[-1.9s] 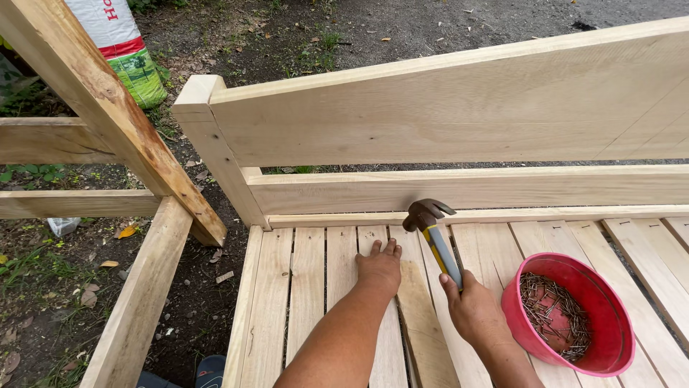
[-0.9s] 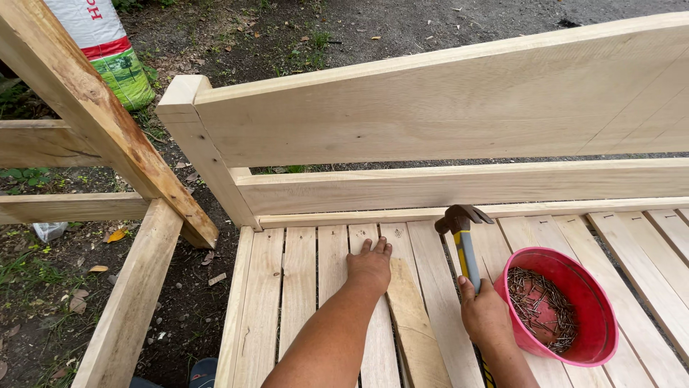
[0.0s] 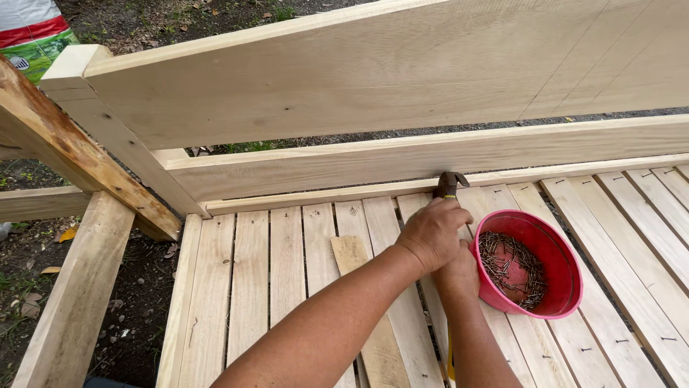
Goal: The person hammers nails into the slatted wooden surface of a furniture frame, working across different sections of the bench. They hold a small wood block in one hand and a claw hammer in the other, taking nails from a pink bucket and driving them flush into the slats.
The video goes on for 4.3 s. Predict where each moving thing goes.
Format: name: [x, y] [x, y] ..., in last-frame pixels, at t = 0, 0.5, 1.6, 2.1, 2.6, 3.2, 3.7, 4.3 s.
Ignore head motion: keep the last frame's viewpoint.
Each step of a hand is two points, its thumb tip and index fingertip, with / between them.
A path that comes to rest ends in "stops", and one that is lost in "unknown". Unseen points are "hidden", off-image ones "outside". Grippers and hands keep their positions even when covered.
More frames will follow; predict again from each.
claw hammer with grey and yellow handle: [448, 194] [422, 245] [404, 227] [428, 230] [444, 237] [459, 246] [464, 254] [469, 260]
small metal nail: hidden hidden hidden hidden hidden [333, 231] [334, 232] [353, 241]
left hand: [459, 241]/[468, 233] [486, 326]/[480, 285] [509, 341]/[502, 334] [543, 344]/[534, 324] [507, 289]/[520, 287] [325, 227]/[331, 222] [331, 228]/[337, 223] [364, 247]/[365, 241]
right hand: [441, 243]/[455, 256] [409, 264]/[428, 275] [436, 273]/[453, 285] [434, 270]/[451, 279] [431, 263]/[447, 271] [447, 270]/[466, 278] [451, 279]/[470, 287] [458, 284]/[476, 293]

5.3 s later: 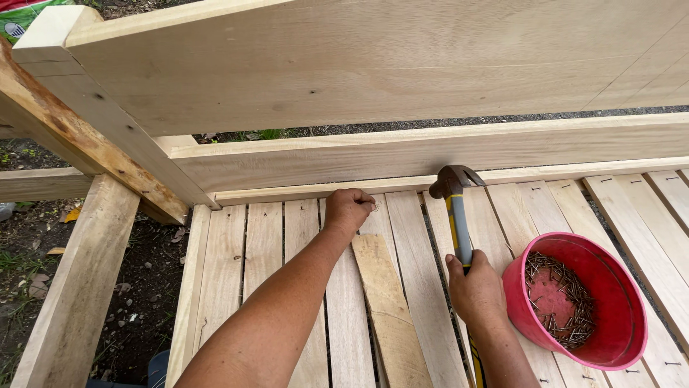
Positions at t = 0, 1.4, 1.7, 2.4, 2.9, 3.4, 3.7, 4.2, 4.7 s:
claw hammer with grey and yellow handle: [459, 224] [449, 232] [432, 241] [433, 242] [427, 223] [421, 228] [440, 230] [449, 236] [445, 235]
wedge-shaped wood block: [389, 313] [389, 313] [389, 313] [389, 313] [389, 313] [389, 313] [375, 290] [399, 156] [379, 192]
small metal nail: [369, 204] [401, 206] [396, 206] hidden hidden hidden hidden hidden hidden
left hand: [375, 206]/[374, 204] [402, 205]/[399, 207] [398, 209]/[397, 206] [382, 257]/[391, 225] [383, 253]/[392, 220] [384, 260]/[395, 228] [369, 328]/[412, 317] [414, 200]/[394, 151] [397, 223]/[377, 176]
right hand: [449, 254]/[467, 263] [440, 268]/[457, 283] [427, 276]/[445, 289] [428, 270]/[444, 285] [423, 251]/[439, 266] [420, 253]/[436, 268] [436, 258]/[453, 272] stops

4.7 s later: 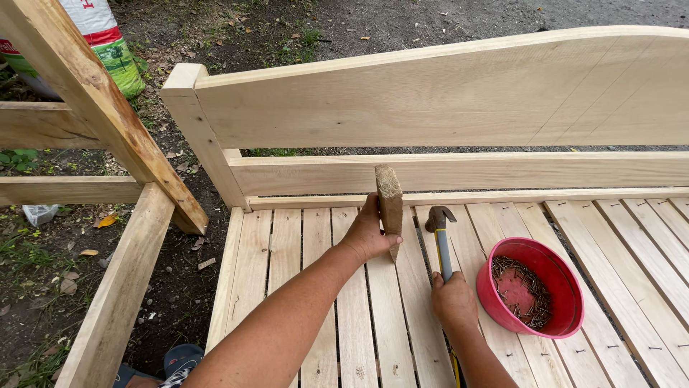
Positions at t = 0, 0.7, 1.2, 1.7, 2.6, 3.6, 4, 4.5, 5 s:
claw hammer with grey and yellow handle: [442, 253] [437, 232] [447, 192] [467, 193] [461, 202] [433, 237] [438, 230] [435, 243] [421, 243]
left hand: [402, 239]/[385, 198] [413, 226]/[393, 185] [404, 229]/[387, 187] [399, 236]/[379, 191] [405, 236]/[387, 192] [401, 244]/[383, 198] stops
right hand: [437, 274]/[451, 285] [432, 251]/[443, 265] [456, 227]/[469, 242] [466, 228]/[474, 245] [457, 229]/[458, 248] [427, 261]/[440, 269] [432, 255]/[443, 266] [432, 266]/[443, 280] [414, 260]/[428, 273]

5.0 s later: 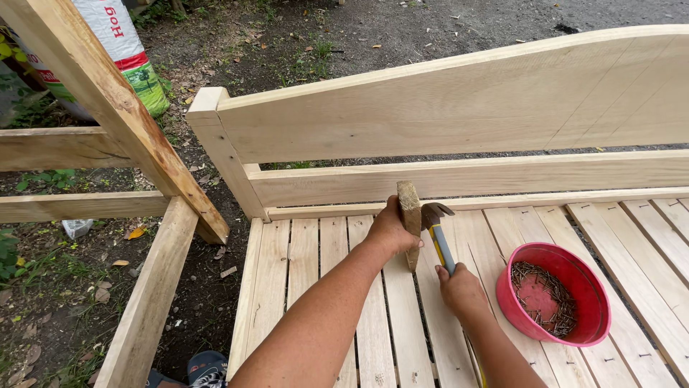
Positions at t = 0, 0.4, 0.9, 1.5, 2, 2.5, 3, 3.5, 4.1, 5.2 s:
claw hammer with grey and yellow handle: [442, 248] [452, 294] [440, 253] [455, 234] [457, 232] [449, 230] [444, 234] [451, 257] stops
wedge-shaped wood block: [410, 221] [411, 220] [410, 219] [414, 224] [411, 221] [413, 222] [413, 222] [418, 226] [373, 216] [366, 227]
left hand: [423, 246]/[403, 203] [425, 245]/[405, 204] [426, 246]/[404, 208] [428, 247]/[407, 204] [426, 245]/[405, 204] [427, 247]/[405, 206] [427, 247]/[406, 208] [434, 259]/[415, 217] [393, 241]/[371, 200] [381, 247]/[371, 214]
right hand: [436, 265]/[452, 278] [449, 320]/[467, 334] [434, 279]/[448, 296] [453, 259]/[466, 266] [453, 251]/[468, 263] [445, 251]/[460, 263] [442, 251]/[458, 265] [449, 278]/[463, 293] [446, 272]/[461, 288] [447, 272]/[462, 286]

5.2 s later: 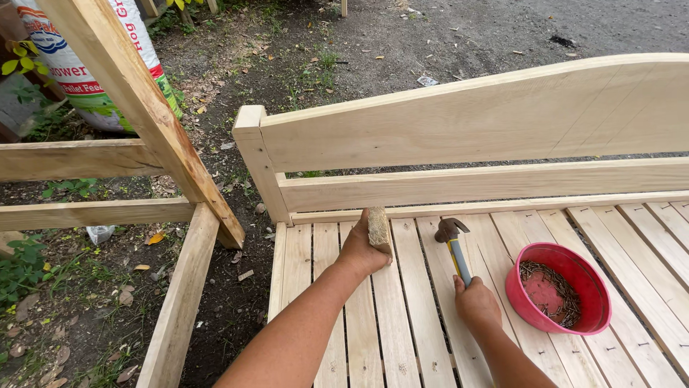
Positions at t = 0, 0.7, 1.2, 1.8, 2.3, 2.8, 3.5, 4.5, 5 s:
claw hammer with grey and yellow handle: [459, 261] [467, 267] [467, 298] [472, 317] [457, 337] [441, 325] outside outside outside
wedge-shaped wood block: [379, 233] [381, 248] [380, 235] [404, 239] [423, 239] [421, 244] [455, 309] outside outside
left hand: [394, 252]/[383, 220] [395, 273]/[386, 231] [398, 261]/[381, 215] [421, 269]/[407, 228] [431, 267]/[424, 227] [427, 272]/[423, 234] [465, 346]/[460, 293] outside outside
right hand: [456, 275]/[470, 289] [459, 277]/[469, 298] [461, 314]/[474, 335] [465, 333]/[477, 361] [450, 350]/[462, 375] [428, 332]/[428, 360] outside outside outside

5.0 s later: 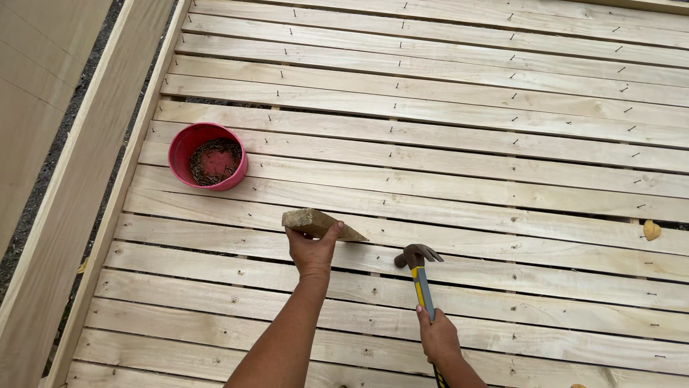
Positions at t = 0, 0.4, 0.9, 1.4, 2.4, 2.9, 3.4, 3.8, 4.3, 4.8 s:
claw hammer with grey and yellow handle: [423, 291] [421, 290] [416, 247] [406, 265] [413, 273] [417, 298] [424, 316] [417, 315] [412, 313] [404, 297]
wedge-shaped wood block: [321, 224] [325, 220] [353, 220] [350, 225] [351, 235] [349, 236] [361, 231] [361, 211] [356, 235] [356, 235]
left hand: [343, 223]/[300, 218] [353, 225]/[314, 211] [364, 238]/[356, 220] [360, 240]/[354, 223] [359, 249]/[353, 231] [360, 250]/[349, 226] [370, 237]/[350, 229] [366, 213]/[355, 213] [364, 206]/[357, 209] [364, 204]/[359, 205]
right hand: [417, 303]/[425, 324] [416, 307]/[427, 325] [401, 281]/[413, 285] [393, 291]/[405, 291] [403, 300]/[416, 307] [412, 327]/[424, 329] [405, 347]/[414, 353] [412, 350]/[423, 353] [400, 340]/[408, 358] [394, 323]/[405, 337]

